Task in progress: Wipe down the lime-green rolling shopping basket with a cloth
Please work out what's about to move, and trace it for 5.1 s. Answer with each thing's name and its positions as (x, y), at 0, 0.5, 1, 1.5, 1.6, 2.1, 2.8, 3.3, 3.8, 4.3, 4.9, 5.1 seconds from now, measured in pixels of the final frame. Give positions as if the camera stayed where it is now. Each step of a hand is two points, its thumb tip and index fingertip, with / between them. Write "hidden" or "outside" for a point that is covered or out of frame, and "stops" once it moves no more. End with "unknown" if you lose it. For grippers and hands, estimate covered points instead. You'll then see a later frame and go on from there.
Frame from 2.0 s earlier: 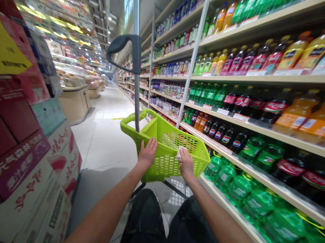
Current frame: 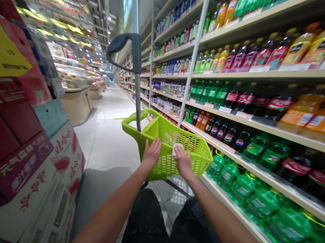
crumpled white cloth: (176, 151) (191, 156) (194, 156) (203, 179) (208, 173) (201, 165) (188, 170) (182, 168) (174, 157) (167, 152) (163, 163) (157, 151)
left hand: (155, 150)/(161, 142) (155, 152)/(162, 142) (156, 152)/(162, 143) (156, 152)/(162, 143) (156, 152)/(162, 143) (157, 153)/(162, 142) (156, 153)/(162, 143) (156, 154)/(162, 144) (156, 155)/(162, 144) (158, 155)/(163, 145) (140, 150)/(146, 138) (134, 144)/(140, 132)
right hand: (181, 157)/(175, 148) (196, 165)/(190, 154) (199, 166)/(193, 154) (208, 184)/(201, 171) (212, 179)/(206, 166) (204, 175)/(199, 163) (192, 176)/(184, 166) (185, 173)/(177, 165) (178, 166)/(171, 159) (171, 161)/(164, 153) (164, 167)/(158, 161) (162, 159)/(154, 152)

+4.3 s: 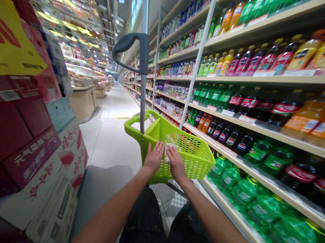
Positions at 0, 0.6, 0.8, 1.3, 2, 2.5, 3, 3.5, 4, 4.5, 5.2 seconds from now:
crumpled white cloth: (169, 153) (164, 164) (159, 151) (146, 145) (144, 153) (150, 168) (163, 167) (176, 162) (187, 159) (194, 161) (207, 169)
left hand: (159, 155)/(165, 146) (142, 149)/(149, 138) (137, 143)/(143, 132) (134, 142)/(140, 130) (135, 143)/(141, 130) (133, 143)/(141, 130) (154, 150)/(159, 141) (162, 153)/(167, 144) (172, 157)/(177, 150) (178, 159)/(182, 153) (175, 159)/(181, 152)
right hand: (173, 162)/(166, 154) (165, 168)/(159, 161) (163, 160)/(155, 152) (149, 153)/(143, 145) (146, 160)/(142, 155) (152, 166)/(148, 163) (165, 167)/(159, 162) (180, 167)/(173, 160) (191, 167)/(185, 159) (197, 169)/(191, 159) (212, 176)/(205, 165)

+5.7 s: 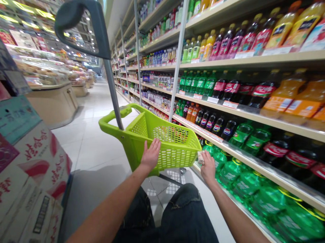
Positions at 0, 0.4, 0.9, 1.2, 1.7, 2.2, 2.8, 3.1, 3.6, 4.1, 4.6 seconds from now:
crumpled white cloth: (201, 158) (196, 158) (201, 150) (195, 151) (191, 150) (186, 149) (189, 149) (171, 149) (168, 149) (166, 147) (162, 147)
left hand: (155, 154)/(161, 143) (153, 155)/(159, 143) (155, 157)/(159, 144) (149, 156)/(154, 143) (149, 157)/(153, 143) stops
right hand: (204, 164)/(200, 153) (200, 165)/(195, 153) (202, 160)/(200, 148) (196, 156)/(193, 147) (196, 157)/(190, 147) (192, 156)/(185, 146) (192, 155)/(186, 145) (178, 155)/(169, 145) (176, 157)/(166, 147) (172, 155)/(165, 143) (168, 154)/(161, 143)

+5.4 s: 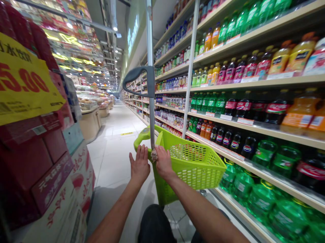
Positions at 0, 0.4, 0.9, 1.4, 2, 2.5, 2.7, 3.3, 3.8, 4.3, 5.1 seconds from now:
lime-green rolling shopping basket: (179, 164) (179, 164) (178, 163) (180, 162) (183, 164) (183, 165) (183, 165) (185, 163) (190, 161) (186, 161) (184, 158)
crumpled white cloth: (154, 155) (174, 159) (215, 165) (212, 165) (160, 140) (156, 143) (157, 124) (162, 149) (169, 156) (172, 157) (167, 172)
left hand: (146, 162)/(147, 147) (158, 166)/(162, 153) (164, 168)/(166, 154) (165, 169)/(168, 155) (148, 161)/(150, 147) (148, 162)/(151, 147) (148, 163)/(152, 147) (151, 164)/(155, 148) (156, 163)/(158, 148) (158, 163)/(159, 148) (155, 155)/(157, 147)
right hand: (159, 158)/(155, 148) (180, 166)/(173, 156) (219, 171)/(213, 161) (217, 169)/(210, 161) (162, 143)/(156, 134) (163, 149)/(154, 147) (162, 124)/(154, 119) (168, 150)/(160, 143) (174, 162)/(166, 154) (174, 162)/(169, 151) (173, 175)/(166, 170)

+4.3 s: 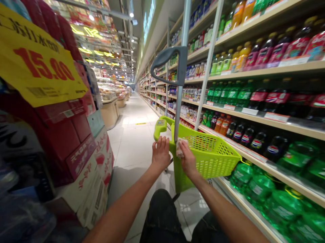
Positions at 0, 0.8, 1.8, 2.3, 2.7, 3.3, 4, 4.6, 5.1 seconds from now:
lime-green rolling shopping basket: (196, 153) (193, 151) (197, 151) (193, 153) (190, 151) (185, 149) (185, 152) (186, 155) (187, 156)
crumpled white cloth: (181, 148) (175, 162) (193, 150) (175, 145) (185, 144) (169, 140) (196, 149) (188, 137) (173, 134)
left hand: (166, 152)/(168, 138) (164, 145)/(166, 137) (165, 149)/(166, 140) (174, 148)/(173, 137) (194, 148)/(187, 148) (167, 143)/(171, 138) (198, 151)/(199, 150) (188, 144)/(191, 139) (173, 138)/(174, 135)
right hand: (182, 153)/(178, 142) (180, 165)/(174, 160) (198, 158)/(191, 147) (177, 149)/(173, 143) (191, 147)/(191, 139) (188, 138)/(185, 137) (210, 139)/(205, 135) (216, 148)/(213, 139) (222, 152)/(220, 143)

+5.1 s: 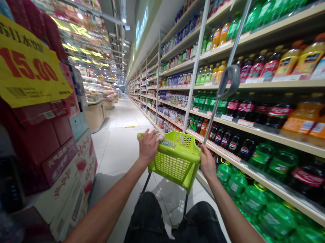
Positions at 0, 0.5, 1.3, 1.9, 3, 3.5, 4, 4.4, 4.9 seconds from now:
lime-green rolling shopping basket: (172, 157) (178, 157) (182, 158) (183, 158) (177, 156) (171, 150) (174, 145) (176, 145) (174, 139)
crumpled white cloth: (159, 137) (159, 139) (151, 136) (182, 142) (204, 151) (180, 141) (188, 140) (174, 137) (176, 136)
left hand: (159, 140)/(160, 138) (159, 141)/(161, 139) (151, 140)/(153, 137) (177, 135)/(191, 138) (167, 149)/(164, 143) (166, 144)/(163, 140) (166, 138)/(161, 138) (162, 134)/(160, 138) (179, 140)/(178, 134)
right hand: (201, 152)/(200, 144) (212, 154)/(213, 146) (221, 153)/(220, 145) (177, 149)/(182, 134) (204, 155)/(201, 147) (183, 145)/(180, 139) (188, 144)/(184, 140) (176, 141)/(172, 136) (175, 141)/(178, 128)

